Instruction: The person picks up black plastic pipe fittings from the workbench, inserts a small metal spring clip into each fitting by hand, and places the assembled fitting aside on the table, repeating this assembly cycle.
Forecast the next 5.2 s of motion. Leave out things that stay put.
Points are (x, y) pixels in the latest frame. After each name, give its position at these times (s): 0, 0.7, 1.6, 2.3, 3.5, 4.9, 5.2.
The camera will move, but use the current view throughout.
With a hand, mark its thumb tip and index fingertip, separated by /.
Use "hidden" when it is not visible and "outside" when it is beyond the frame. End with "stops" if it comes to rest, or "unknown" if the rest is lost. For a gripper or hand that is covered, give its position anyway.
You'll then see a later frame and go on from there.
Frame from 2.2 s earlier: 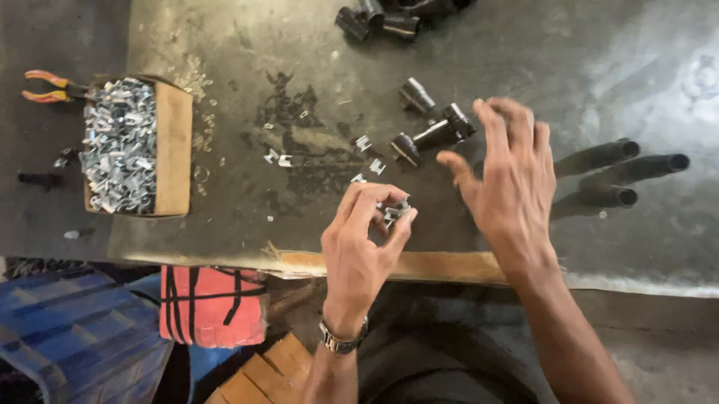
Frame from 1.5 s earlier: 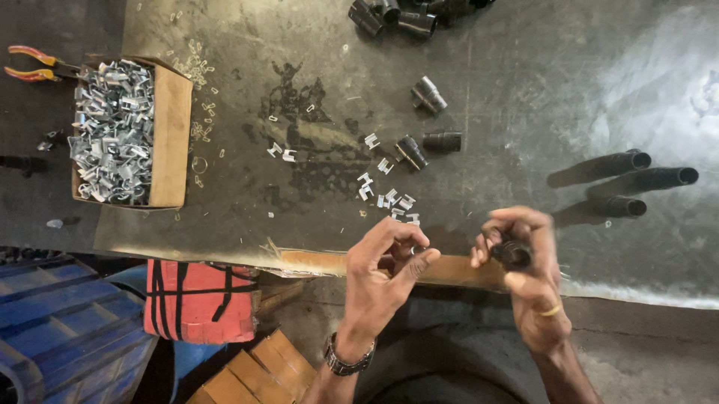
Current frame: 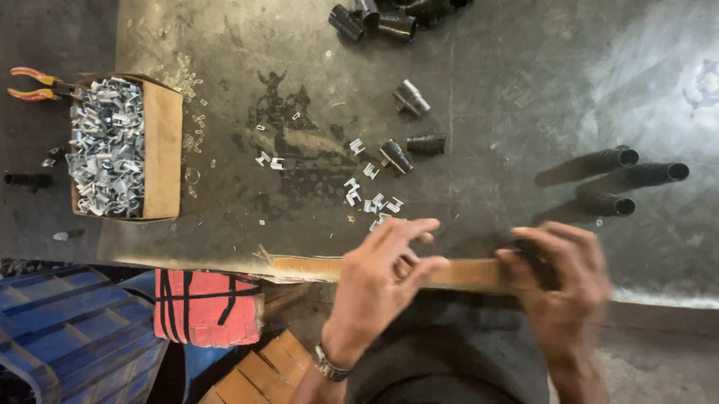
black plastic pipe fitting: (537, 260) (579, 218) stops
black plastic pipe fitting: (426, 145) (426, 145) (466, 259) (461, 258) (536, 211) stops
black plastic pipe fitting: (395, 156) (395, 156) (395, 156) (395, 156) (395, 156) (441, 256) (441, 252)
small metal spring clip: hidden hidden (435, 269) (451, 260) hidden hidden hidden
small metal spring clip: hidden hidden hidden hidden (387, 224) (428, 259) hidden
left hand: (442, 260)/(429, 218) (400, 209)/(402, 197) (439, 276)/(434, 253) (461, 272)/(451, 246) (393, 232)/(383, 219) (431, 273)/(424, 249) (441, 273)/(432, 222)
right hand: (504, 251)/(525, 230) (441, 198)/(447, 161) (459, 267)/(474, 241) (452, 266)/(472, 245) (518, 237)/(553, 220) (444, 265)/(455, 238) (446, 259)/(460, 232)

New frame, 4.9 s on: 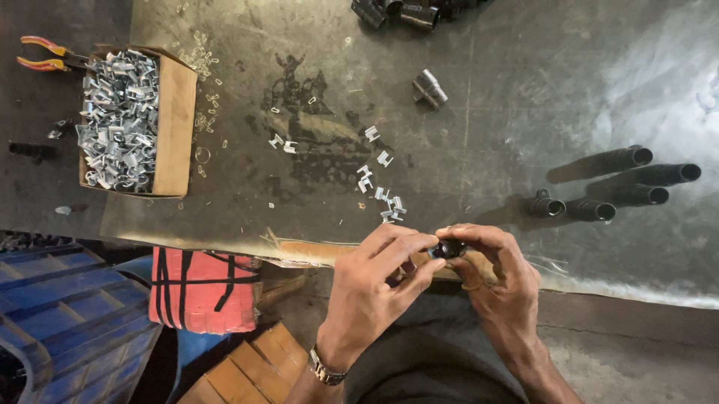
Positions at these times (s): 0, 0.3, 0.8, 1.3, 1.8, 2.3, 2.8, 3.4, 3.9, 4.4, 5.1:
black plastic pipe fitting: (595, 211) (595, 211) (595, 211) (595, 211) (595, 211) (595, 211) (595, 211) (595, 211) (595, 211) (595, 211) (610, 217)
black plastic pipe fitting: (546, 206) (546, 206) (546, 206) (546, 206) (546, 206) (546, 206) (546, 206) (546, 206) (546, 206) (546, 206) (575, 203)
black plastic pipe fitting: (449, 248) (450, 243) (571, 240) (565, 235) (565, 235) (565, 235) (565, 235) (565, 235) (565, 235) (565, 235) (591, 235)
black plastic pipe fitting: (429, 89) (429, 89) (429, 89) (429, 89) (434, 87) (457, 227) (445, 242) (480, 230) (491, 208) (491, 208) (549, 212)
small metal spring clip: hidden hidden hidden hidden (394, 221) (414, 237) (427, 246) hidden hidden hidden hidden
left hand: (438, 264)/(433, 240) (447, 265)/(442, 213) (396, 222)/(386, 194) (400, 218)/(397, 212) (400, 232)/(391, 213) (415, 249)/(407, 223) (431, 259)/(428, 235) (429, 254)/(417, 202) (409, 238)/(391, 195) (504, 254)/(485, 152) (553, 261)/(547, 130)
right hand: (449, 259)/(462, 232) (451, 253)/(467, 227) (538, 238)/(572, 232) (551, 244)/(622, 228) (418, 87)/(448, 51) (447, 239)/(457, 210) (441, 254)/(467, 224) (456, 239)/(478, 212) (489, 238)/(520, 204) (519, 246)/(672, 209) (515, 213)/(695, 173)

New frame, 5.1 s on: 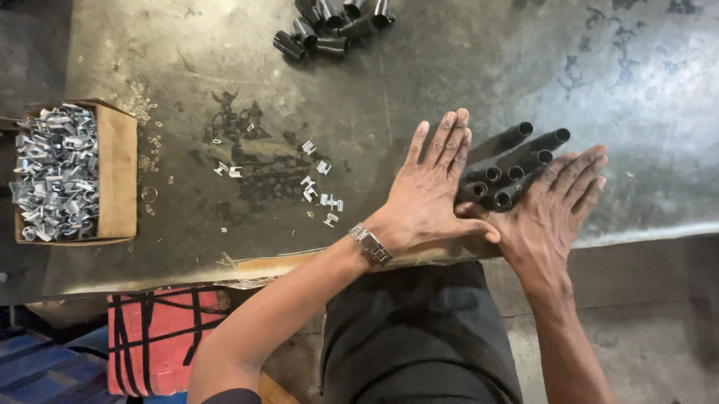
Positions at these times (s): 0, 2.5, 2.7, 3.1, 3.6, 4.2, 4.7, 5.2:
black plastic pipe fitting: hidden hidden hidden hidden hidden (360, 154) (379, 154) (426, 238)
small metal spring clip: hidden hidden hidden hidden hidden hidden (341, 225) (390, 240)
left hand: (494, 237)/(462, 126) (394, 281)/(407, 231) (352, 217)/(334, 136) (325, 196)/(300, 146) (342, 191)/(327, 165) (338, 225)/(333, 215) (348, 229)/(338, 216) (394, 248)/(382, 229)

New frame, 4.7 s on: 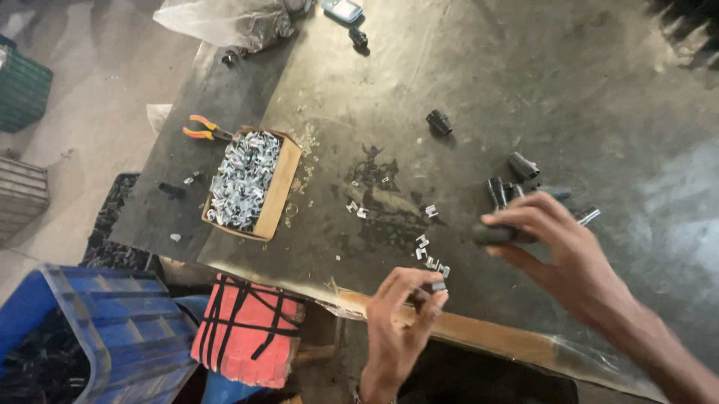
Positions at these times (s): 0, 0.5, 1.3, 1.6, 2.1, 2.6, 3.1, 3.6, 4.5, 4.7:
black plastic pipe fitting: (494, 233) (524, 330) (514, 329) (663, 295) (665, 275) stops
black plastic pipe fitting: hidden (497, 222) (497, 222) (497, 222) (497, 222) (510, 301) (521, 344) (501, 348) (605, 305) (605, 305)
small metal spring clip: (437, 287) (482, 320) hidden hidden hidden hidden hidden hidden hidden hidden
small metal spring clip: (431, 211) (431, 211) (431, 211) (431, 211) (431, 247) (448, 295) (489, 330) (495, 344) hidden hidden
left hand: (443, 294)/(437, 279) (485, 330)/(477, 306) (511, 361)/(501, 306) (434, 263)/(427, 241) (432, 256)/(427, 237) (452, 308)/(444, 284) (491, 351)/(481, 320) (500, 361)/(493, 335) (416, 256)/(412, 237) (423, 250)/(417, 235)
right hand: (500, 260)/(491, 226) (516, 345)/(526, 316) (508, 350)/(517, 319) (622, 294)/(650, 277) (518, 264)/(526, 245) (498, 314)/(520, 294) (512, 360)/(515, 329) (510, 360)/(509, 328) outside outside

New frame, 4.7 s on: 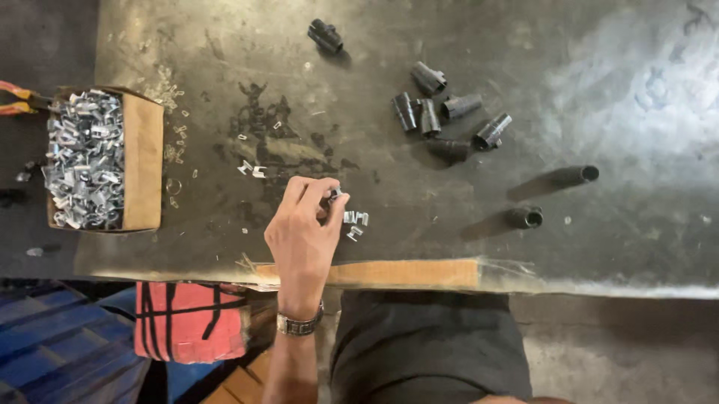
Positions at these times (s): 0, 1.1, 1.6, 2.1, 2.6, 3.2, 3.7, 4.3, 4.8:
black plastic pipe fitting: (449, 149) (427, 270) (425, 264) (452, 215) (492, 198) stops
black plastic pipe fitting: (491, 131) (491, 131) (491, 131) (491, 131) (491, 131) (491, 131) (524, 173) (414, 258) (411, 249)
small metal spring clip: (334, 194) (408, 273) hidden hidden hidden hidden hidden hidden hidden
small metal spring clip: (336, 205) (336, 205) (336, 205) (336, 205) (334, 205) (332, 206) (367, 232) (400, 264) hidden
left hand: (345, 196)/(334, 181) (415, 284)/(409, 262) (430, 289)/(420, 242) (463, 225)/(455, 202) (376, 219)/(367, 195) (337, 209)/(327, 203) (376, 243)/(363, 223) (404, 275)/(397, 253) (422, 278)/(404, 224)
right hand: outside (434, 286)/(437, 254) (435, 279)/(440, 249) outside/(485, 355) outside/(508, 377) (521, 127)/(521, 105) (517, 193)/(530, 154) (417, 270)/(415, 239) (421, 266)/(422, 232)

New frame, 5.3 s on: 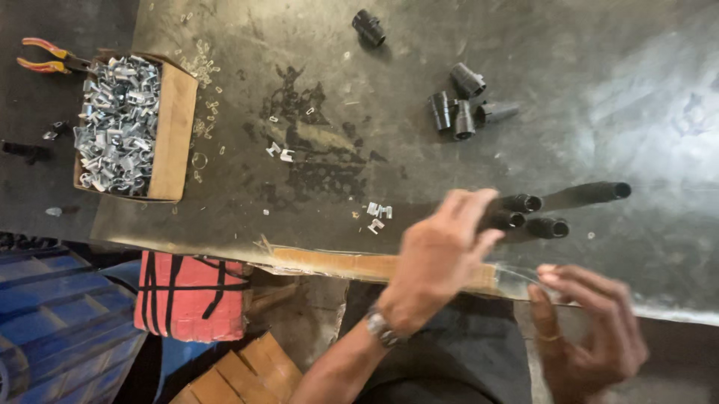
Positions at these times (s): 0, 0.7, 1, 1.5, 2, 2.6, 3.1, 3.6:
black plastic pipe fitting: (548, 228) (548, 228) (548, 228) (548, 228) (548, 228) (548, 228) (548, 228) (558, 217)
black plastic pipe fitting: (522, 203) (522, 203) (522, 203) (522, 203) (522, 203) (522, 203) (522, 203) (545, 195)
black plastic pipe fitting: (507, 220) (511, 220) (511, 220) (511, 220) (511, 220) (511, 220) (511, 220) (533, 216)
black plastic pipe fitting: (498, 112) (534, 117) (456, 262) (436, 259) (433, 266) (432, 260) (480, 220) (507, 200)
small metal spring clip: (374, 209) (375, 208) (374, 225) (395, 247) (417, 270) hidden hidden hidden
left hand: (491, 230)/(485, 198) (383, 212)/(368, 202) (390, 231)/(388, 212) (396, 256)/(406, 240) (418, 282)/(413, 257) (435, 280)/(427, 242) (475, 236)/(475, 210) (474, 221)/(480, 180)
right hand: (533, 273)/(549, 273) (550, 140)/(555, 106) (472, 277)/(461, 246) (430, 275)/(440, 252) (424, 282)/(437, 254) (432, 270)/(449, 245) (501, 267)/(628, 230) (484, 212)/(637, 182)

